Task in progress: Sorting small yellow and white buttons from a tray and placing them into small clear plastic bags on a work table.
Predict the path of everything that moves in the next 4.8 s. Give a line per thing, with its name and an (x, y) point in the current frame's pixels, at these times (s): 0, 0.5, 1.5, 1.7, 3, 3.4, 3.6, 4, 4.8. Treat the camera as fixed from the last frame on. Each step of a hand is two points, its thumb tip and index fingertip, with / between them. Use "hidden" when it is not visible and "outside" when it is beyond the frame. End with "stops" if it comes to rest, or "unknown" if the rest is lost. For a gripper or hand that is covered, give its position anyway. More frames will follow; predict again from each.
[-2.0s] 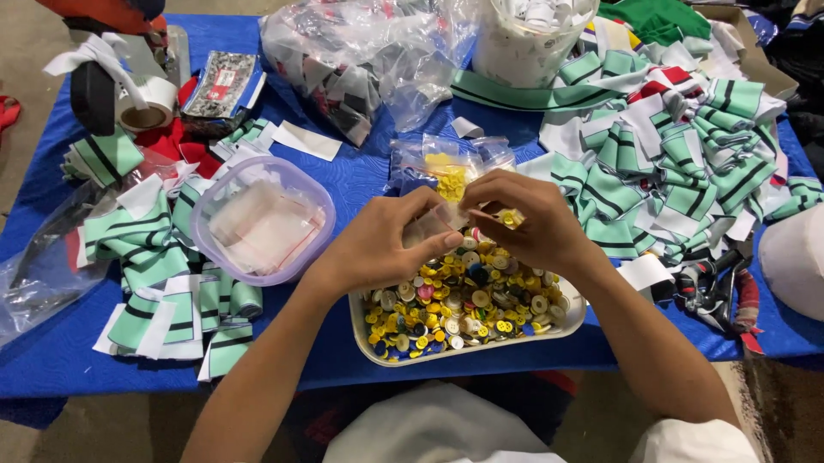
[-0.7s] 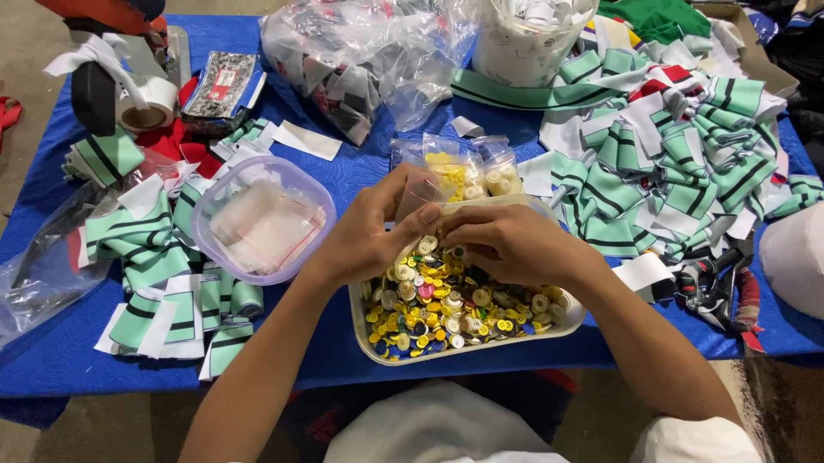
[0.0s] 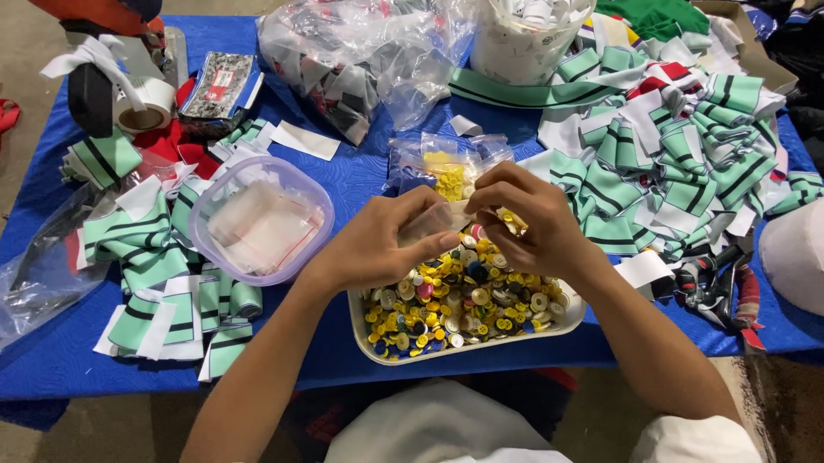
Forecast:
small clear zip bag of white buttons: (431, 223) (438, 230) (450, 212) (453, 213) (434, 225) (439, 222) (438, 222) (433, 218) (431, 219)
left hand: (459, 239)/(455, 226) (457, 253)/(455, 221) (447, 245)/(456, 220) (444, 240)/(454, 218) (454, 252)/(456, 189) (462, 251)/(452, 193) (463, 251)/(444, 198) stops
right hand: (479, 213)/(463, 210) (472, 224)/(456, 218) (489, 217)/(477, 210) (482, 224)/(477, 213) (466, 240)/(450, 240) (483, 224)/(468, 206) (484, 199)/(470, 195) (462, 238)/(455, 242) (463, 249)/(463, 245)

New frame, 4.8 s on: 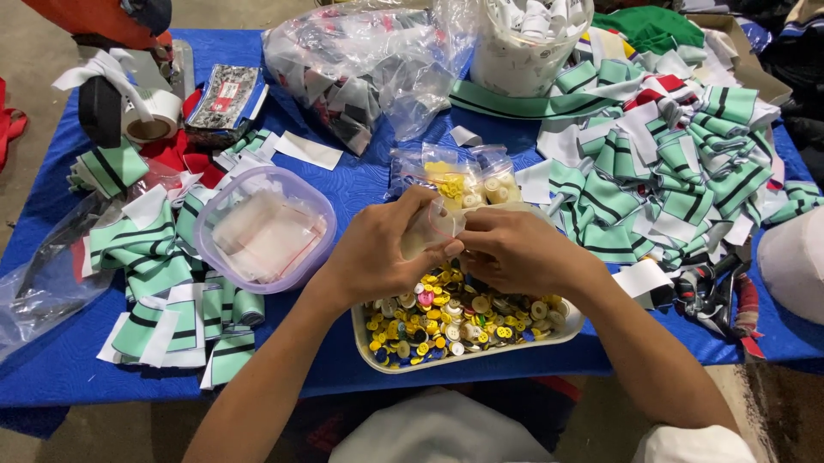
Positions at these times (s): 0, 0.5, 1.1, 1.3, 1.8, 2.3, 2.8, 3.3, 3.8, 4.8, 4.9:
left hand: (460, 252)/(443, 209) (458, 263)/(447, 225) (451, 261)/(447, 226) (461, 256)/(451, 221) (460, 254)/(447, 223) (460, 254)/(447, 223) (456, 272)/(445, 232) (461, 260)/(450, 229) stops
right hand: (464, 258)/(464, 254) (474, 230)/(457, 225) (489, 205)/(475, 198) (495, 218)/(479, 209) (478, 244)/(477, 235) (471, 234)/(460, 236) (476, 239)/(467, 218) (486, 237)/(472, 235) (493, 236)/(479, 222) (488, 246)/(468, 231) (487, 245)/(471, 228)

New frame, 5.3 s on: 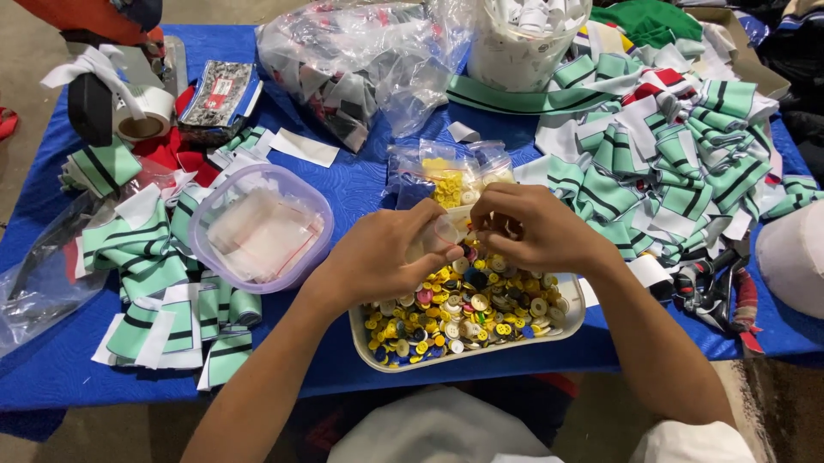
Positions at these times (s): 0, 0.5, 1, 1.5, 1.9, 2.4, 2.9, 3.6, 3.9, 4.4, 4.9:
left hand: (456, 259)/(447, 228) (450, 259)/(448, 228) (458, 253)/(448, 225) (455, 267)/(446, 231) (457, 272)/(447, 236) (456, 244)/(447, 218) (461, 264)/(451, 226) (449, 267)/(465, 205) (444, 260)/(457, 211) (450, 250)/(461, 203) (443, 245)/(457, 216)
right hand: (478, 234)/(471, 229) (479, 218)/(464, 213) (474, 249)/(475, 244) (482, 224)/(471, 220) (474, 231)/(461, 224) (511, 231)/(501, 225) (506, 229)/(496, 224) (473, 239)/(465, 229) (472, 229)/(463, 228) (481, 221)/(469, 216) (490, 213)/(484, 253)

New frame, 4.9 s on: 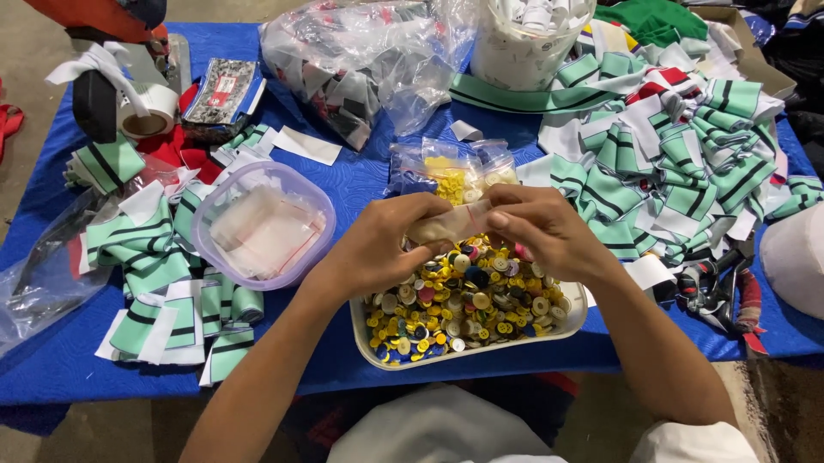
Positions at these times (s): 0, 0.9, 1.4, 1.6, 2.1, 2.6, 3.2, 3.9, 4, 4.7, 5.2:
small clear zip bag of white buttons: (448, 225) (440, 233) (441, 234) (442, 236) (446, 218) (428, 221) (432, 228) (439, 230) (440, 229) (426, 224) (429, 225)
left hand: (446, 243)/(460, 214) (442, 248)/(453, 223) (437, 250)/(447, 228) (438, 252)/(450, 226) (442, 239)/(453, 209) (458, 242)/(440, 221) (462, 256)/(453, 218) (464, 258)/(454, 221) (464, 259)/(455, 228) (454, 236)/(456, 216) (456, 240)/(457, 218)
right hand: (493, 211)/(486, 251) (464, 236)/(462, 234) (468, 240)/(463, 239) (466, 237)/(463, 236) (496, 202)/(490, 199) (481, 234)/(495, 242) (474, 236)/(470, 228) (488, 214)/(475, 206) (487, 217)/(471, 205) (474, 251)/(461, 243) (475, 252)/(472, 242)

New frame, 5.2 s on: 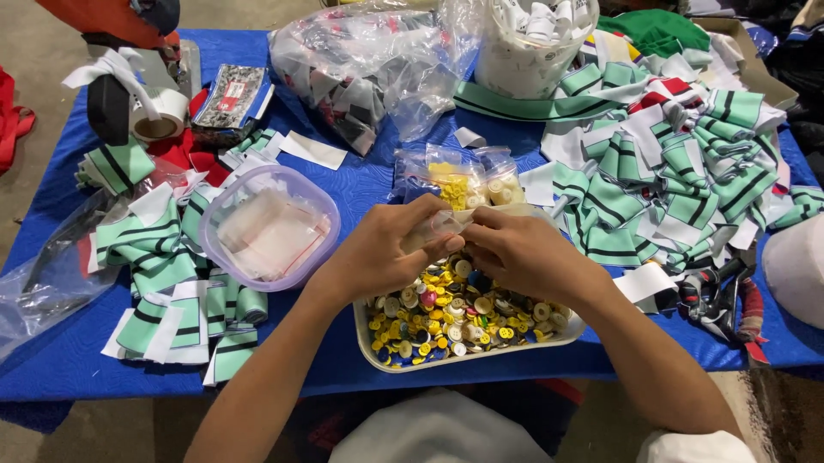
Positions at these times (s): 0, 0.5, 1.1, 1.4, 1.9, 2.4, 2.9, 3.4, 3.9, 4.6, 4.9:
right hand: (477, 258)/(474, 248) (478, 263)/(471, 258) (479, 272)/(463, 257) (468, 266)/(457, 253) (467, 259)/(453, 256) (473, 250)/(462, 249) (465, 259)/(456, 253) (457, 267)/(429, 263) (447, 265)/(432, 260) (462, 253)/(450, 242) (464, 247)/(448, 242)

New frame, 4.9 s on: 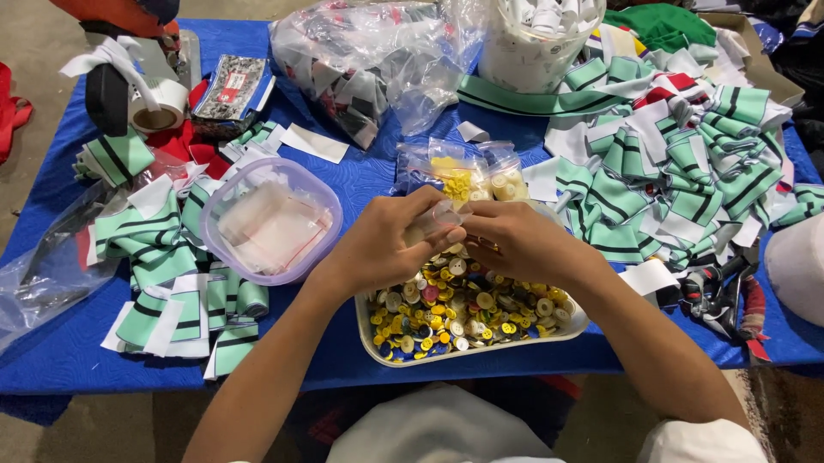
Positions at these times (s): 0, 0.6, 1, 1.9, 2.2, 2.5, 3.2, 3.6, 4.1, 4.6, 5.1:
small clear zip bag of white buttons: (433, 223) (442, 226) (445, 221) (444, 219) (443, 220) (447, 213) (442, 222) (434, 217) (430, 219) (431, 221) (426, 212)
left hand: (461, 232)/(455, 219) (468, 256)/(460, 215) (443, 250)/(468, 197) (456, 244)/(448, 225) (454, 246)/(455, 213) (454, 244)/(454, 218) (453, 251)/(461, 186) (462, 241)/(463, 184) (457, 238)/(467, 209) (461, 240)/(467, 214) (453, 226)/(460, 209)
right hand: (467, 242)/(451, 236) (476, 223)/(469, 205) (467, 225)/(456, 207) (479, 211)/(464, 201) (476, 217)/(462, 207) (481, 202)/(468, 197) (471, 225)/(468, 227) (489, 213)/(487, 208) (452, 266)/(434, 260) (460, 263)/(443, 248) (459, 282)/(451, 276)

